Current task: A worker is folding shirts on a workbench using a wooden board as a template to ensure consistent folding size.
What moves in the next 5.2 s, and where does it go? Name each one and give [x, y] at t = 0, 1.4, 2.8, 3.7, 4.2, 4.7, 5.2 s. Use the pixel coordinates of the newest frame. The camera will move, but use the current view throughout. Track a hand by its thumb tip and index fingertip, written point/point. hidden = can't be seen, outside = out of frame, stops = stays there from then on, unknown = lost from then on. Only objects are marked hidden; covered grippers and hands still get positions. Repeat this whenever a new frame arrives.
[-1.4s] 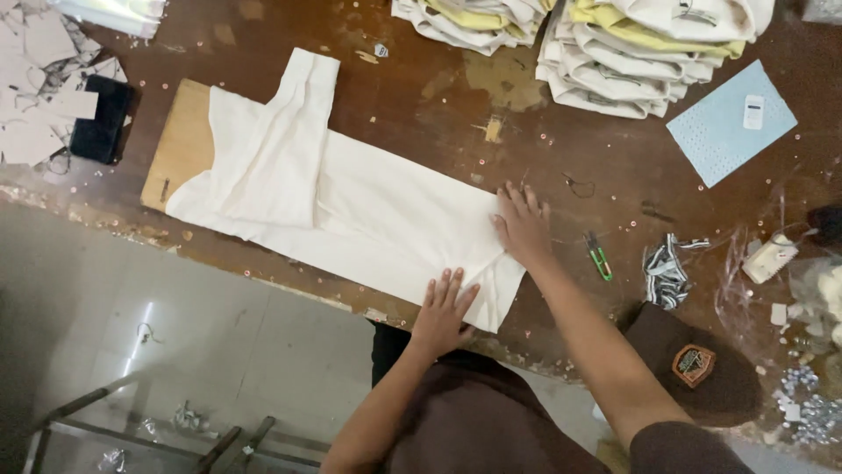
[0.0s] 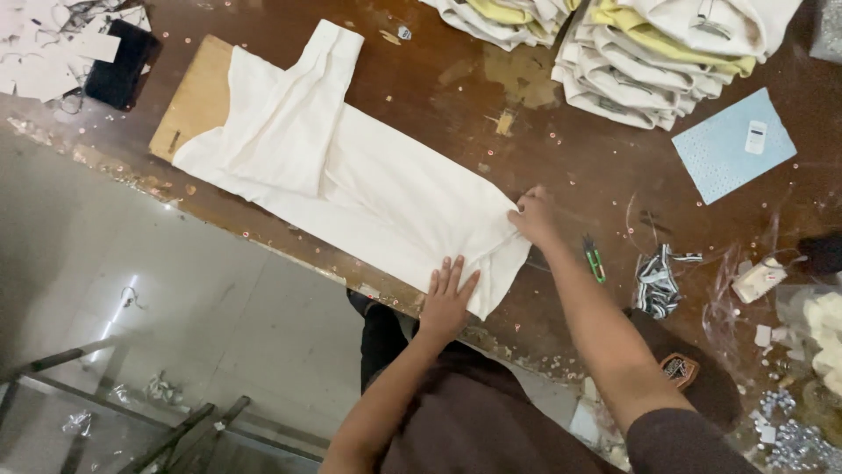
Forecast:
cream collared shirt: [358, 182] [225, 117] [265, 137] [244, 107] [203, 58] [214, 66] [225, 75]
wooden folding board: [210, 108] [210, 108] [351, 195] [492, 172] stops
beige hang tag with string: hidden hidden hidden hidden hidden outside [88, 19]
left hand: [467, 309]/[478, 272] [150, 138]/[167, 145] [247, 207]/[245, 208] [234, 182]/[238, 191] outside outside [93, 9]/outside
right hand: [507, 213]/[519, 211] [187, 80]/[172, 63] [344, 208]/[346, 215] [268, 143]/[289, 121] [168, 104]/[195, 80] [180, 105]/[213, 87] [226, 107]/[236, 85]

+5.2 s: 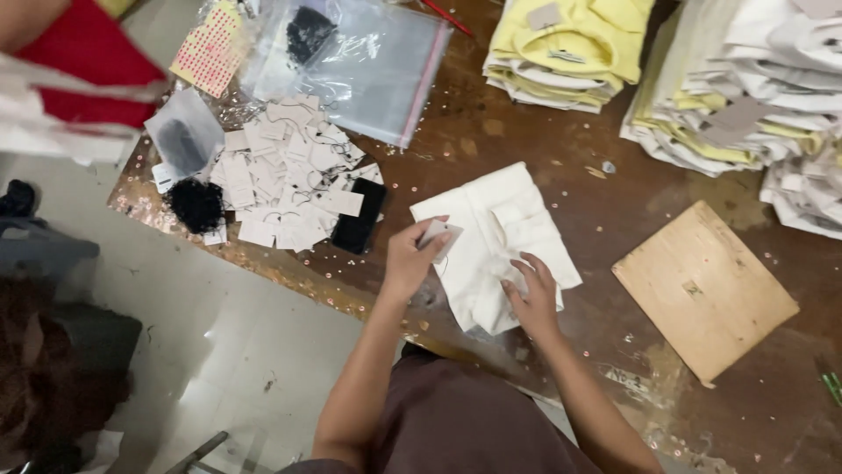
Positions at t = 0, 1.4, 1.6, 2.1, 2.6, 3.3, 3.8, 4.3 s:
cream collared shirt: [496, 246] [491, 229] [497, 245] stops
beige hang tag with string: [441, 240] [578, 341] [573, 340] [562, 345] [542, 354] [525, 337] [517, 342] [506, 339]
left hand: [450, 234]/[444, 216] [514, 309]/[512, 303] [520, 327]/[520, 324] [514, 304]/[514, 303] [520, 305]/[517, 286] [534, 321]/[543, 307] [533, 321]/[540, 307] [520, 315]/[524, 301]
right hand: [505, 278]/[512, 258] [525, 317]/[519, 317] [517, 326]/[515, 330] [530, 341]/[534, 326] [537, 340]/[539, 340] [538, 319]/[528, 322] [535, 319]/[526, 322] [526, 332]/[544, 326]

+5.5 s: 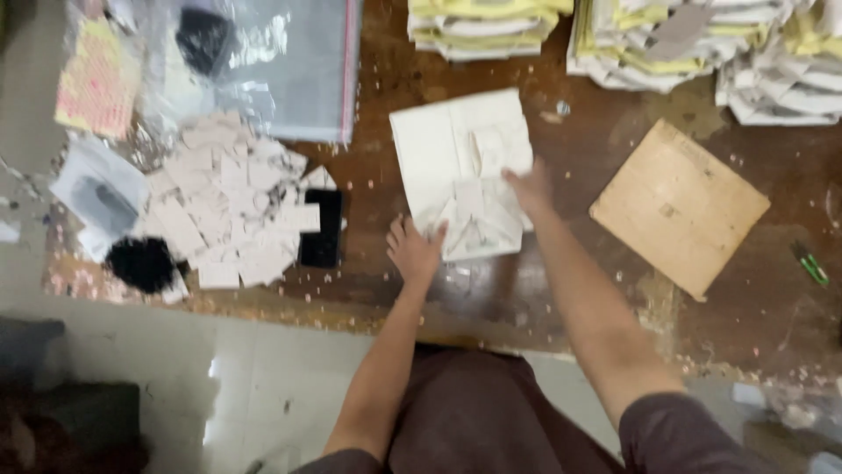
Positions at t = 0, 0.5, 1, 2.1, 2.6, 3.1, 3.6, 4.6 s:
cream collared shirt: [463, 174] [557, 130] outside outside outside hidden hidden hidden
beige hang tag with string: [470, 198] [635, 97] outside outside hidden hidden hidden hidden
left hand: [444, 228]/[408, 221] [637, 117]/[563, 78] outside [659, 123]/[635, 97] outside outside outside outside
right hand: [505, 174]/[534, 163] [653, 69]/[670, 52] outside [786, 114]/[798, 104] outside/[595, 472] outside outside outside

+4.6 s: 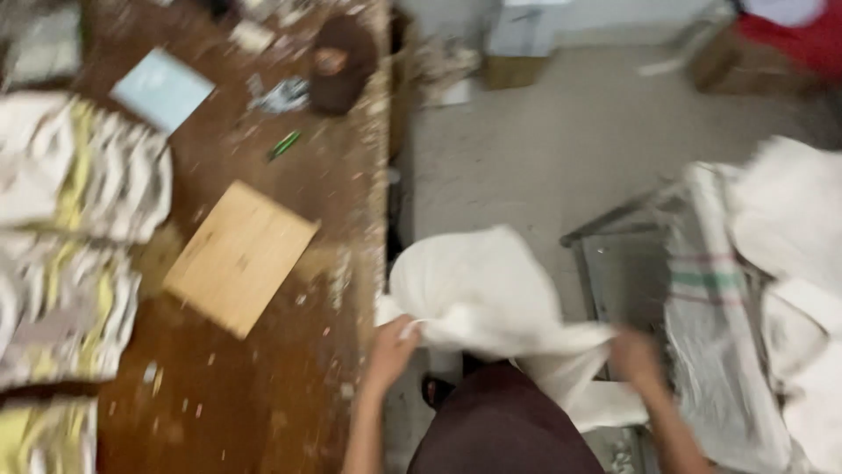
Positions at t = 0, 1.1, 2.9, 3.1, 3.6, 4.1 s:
wooden folding board: [241, 258] [241, 258] [192, 165] [256, 360] [265, 464] outside
cream collared shirt: [493, 309] [233, 387] [239, 359] [221, 383] [235, 378] [282, 347]
left hand: [418, 330]/[426, 330] outside outside outside outside outside
right hand: [608, 351]/[604, 339] [207, 353]/[188, 336] [131, 201]/[138, 190] [163, 361]/[162, 354] [299, 416]/[279, 411] [388, 306]/[373, 323]

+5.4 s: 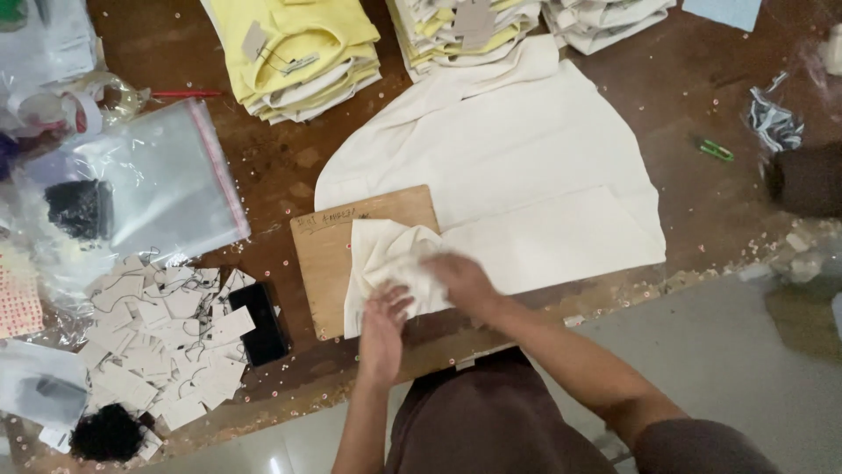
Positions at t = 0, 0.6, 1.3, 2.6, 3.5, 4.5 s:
cream collared shirt: [493, 191] [481, 174] [483, 226] [472, 251] [486, 240] [483, 244]
left hand: [364, 298]/[394, 280] [353, 184]/[341, 168] [372, 269]/[370, 246] [372, 296]/[398, 289] [457, 248]/[437, 241] [652, 258]/[629, 240]
right hand: [430, 260]/[417, 263] [579, 112]/[576, 99] [567, 172]/[571, 166] [391, 181]/[410, 157] [629, 176]/[632, 152] [584, 168]/[578, 168]

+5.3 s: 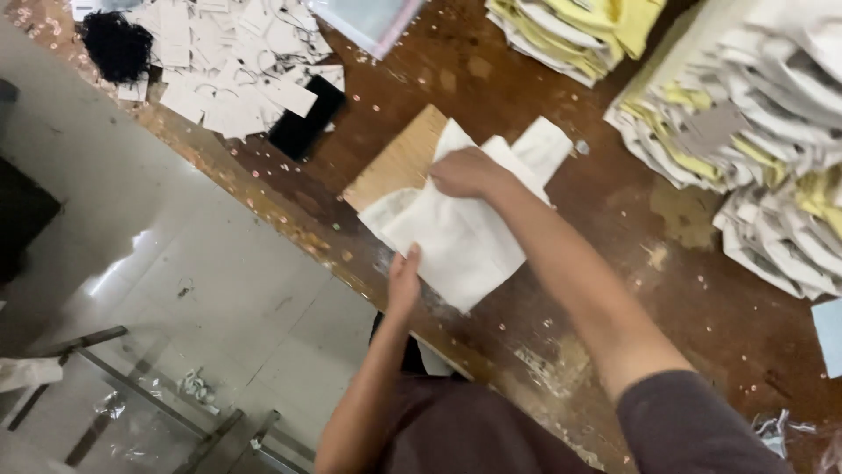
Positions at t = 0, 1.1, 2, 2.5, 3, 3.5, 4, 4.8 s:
wooden folding board: [397, 161] [479, 304] [646, 317] [654, 315] stops
cream collared shirt: [467, 224] [435, 234] [455, 228] [403, 164] [403, 149] stops
beige hang tag with string: hidden hidden hidden hidden hidden outside [383, 154] [408, 244]
left hand: [410, 251]/[407, 248] [396, 304]/[390, 300] [430, 289]/[424, 295] [314, 162]/[313, 166] [252, 52]/[234, 33] outside [391, 154]/[395, 145] [407, 232]/[408, 223]
right hand: [434, 181]/[437, 183] [477, 242]/[465, 225] [639, 315]/[682, 319] [365, 181]/[395, 156] [362, 155]/[393, 134] [368, 165]/[395, 140] [427, 196]/[416, 210] [421, 238]/[417, 236]

